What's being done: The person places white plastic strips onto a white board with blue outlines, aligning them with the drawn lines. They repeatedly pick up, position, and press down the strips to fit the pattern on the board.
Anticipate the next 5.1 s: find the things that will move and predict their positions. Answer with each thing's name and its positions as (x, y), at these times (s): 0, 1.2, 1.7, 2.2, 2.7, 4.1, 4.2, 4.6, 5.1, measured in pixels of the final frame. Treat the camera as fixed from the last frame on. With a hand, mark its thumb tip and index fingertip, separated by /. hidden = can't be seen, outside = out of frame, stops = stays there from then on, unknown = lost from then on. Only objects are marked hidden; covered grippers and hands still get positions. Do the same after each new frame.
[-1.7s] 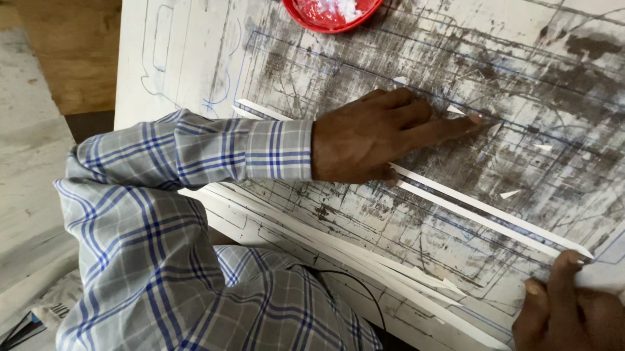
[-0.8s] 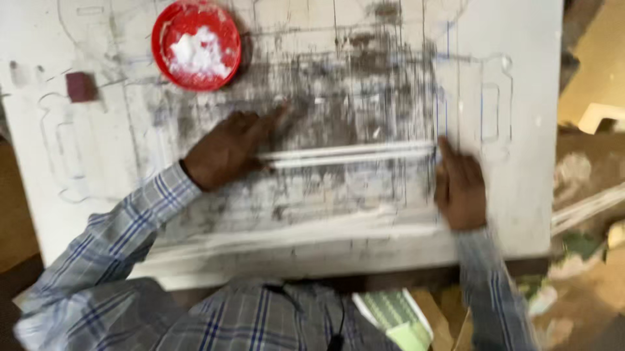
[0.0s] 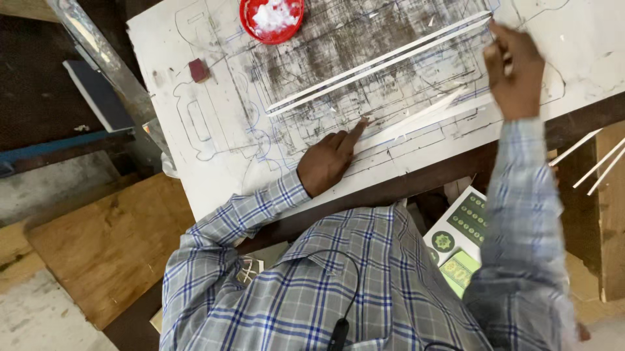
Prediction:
long thin white plastic strip: hidden hidden (420, 94) (475, 141) (410, 168) (575, 141) (578, 135) outside outside
left hand: (350, 158)/(361, 119) (333, 157)/(342, 115) (358, 147)/(358, 88) (404, 150)/(431, 108) (475, 167)/(489, 146) (433, 158)/(429, 143) (426, 149)/(421, 137) (443, 104)/(424, 91) (476, 129)/(497, 66)
right hand: (492, 47)/(492, 31) (477, 332)/(500, 310) (457, 165)/(463, 132) (541, 127)/(517, 135) (518, 127)/(490, 127) (583, 135)/(582, 130) (593, 131)/(588, 125) outside outside

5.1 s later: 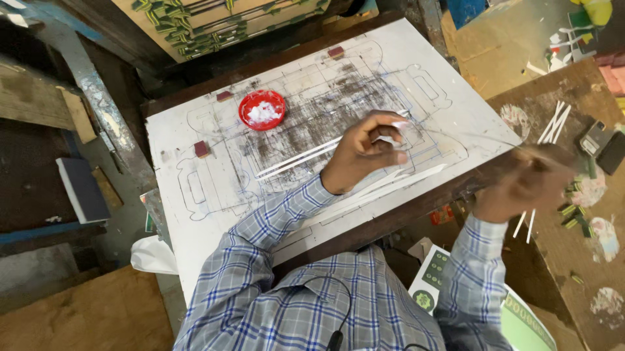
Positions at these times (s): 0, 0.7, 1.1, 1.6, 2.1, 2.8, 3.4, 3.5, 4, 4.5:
long thin white plastic strip: (498, 144) (422, 179) (429, 157) (364, 134) (340, 188) (355, 152) (346, 161) (347, 162) stops
left hand: (405, 161)/(406, 124) (421, 201)/(418, 189) (369, 208)/(363, 201) (340, 180)/(315, 157) (331, 195)/(334, 152) (324, 167)/(328, 140) (330, 165)/(331, 142) (330, 166)/(331, 143) (327, 167)/(330, 143) (328, 172)/(325, 139)
right hand: (528, 149)/(533, 147) (466, 151)/(463, 159) (472, 137)/(467, 141) (447, 137)/(448, 135) (353, 188)/(351, 181) (434, 144)/(437, 132) (417, 153)/(419, 136) (414, 153)/(418, 136) (417, 158)/(418, 141) (421, 162)/(422, 146)

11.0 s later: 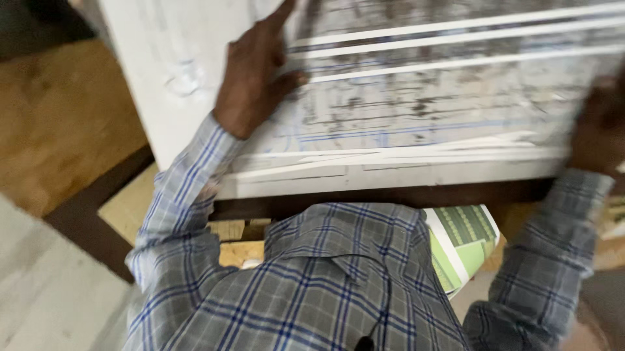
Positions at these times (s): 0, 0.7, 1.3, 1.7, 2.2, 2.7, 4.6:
long thin white plastic strip: (459, 63) (472, 64) (472, 64) (467, 61) (454, 62) (455, 60) (438, 62)
left hand: (307, 79)/(286, 6) (304, 84)/outside (306, 83)/(290, 0) (296, 84)/(290, 1) (281, 58)/outside (239, 32)/outside (307, 78)/(313, 34)

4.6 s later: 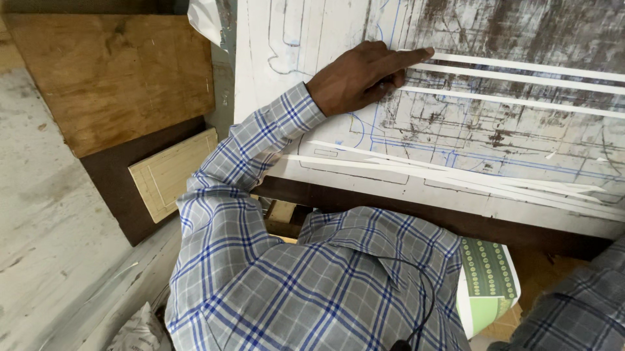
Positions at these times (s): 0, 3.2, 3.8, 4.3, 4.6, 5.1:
long thin white plastic strip: (532, 103) (532, 103) (546, 102) (548, 103) (554, 107) (554, 107)
left hand: (398, 89)/(426, 50) (387, 93)/(414, 55) (390, 89)/(421, 51) stops

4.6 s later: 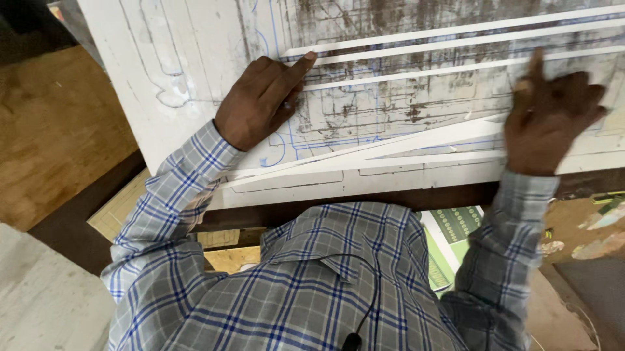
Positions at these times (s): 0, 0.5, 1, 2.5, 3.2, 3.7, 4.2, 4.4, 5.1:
long thin white plastic strip: (457, 68) (460, 66) (448, 68) (429, 67) (423, 67) (432, 67) (442, 68) (440, 69) (435, 70)
left hand: (296, 92)/(309, 53) (298, 91)/(308, 51) (299, 97)/(311, 52) (293, 70)/(284, 16) (285, 83)/(284, 34) (306, 88)/(323, 73) (316, 85)/(319, 88) (310, 87)/(307, 91) (306, 84)/(282, 43)
right hand: (522, 84)/(540, 55) (592, 70)/outside (381, 111)/(420, 69) (364, 126)/(376, 77) (361, 123)/(379, 77) stops

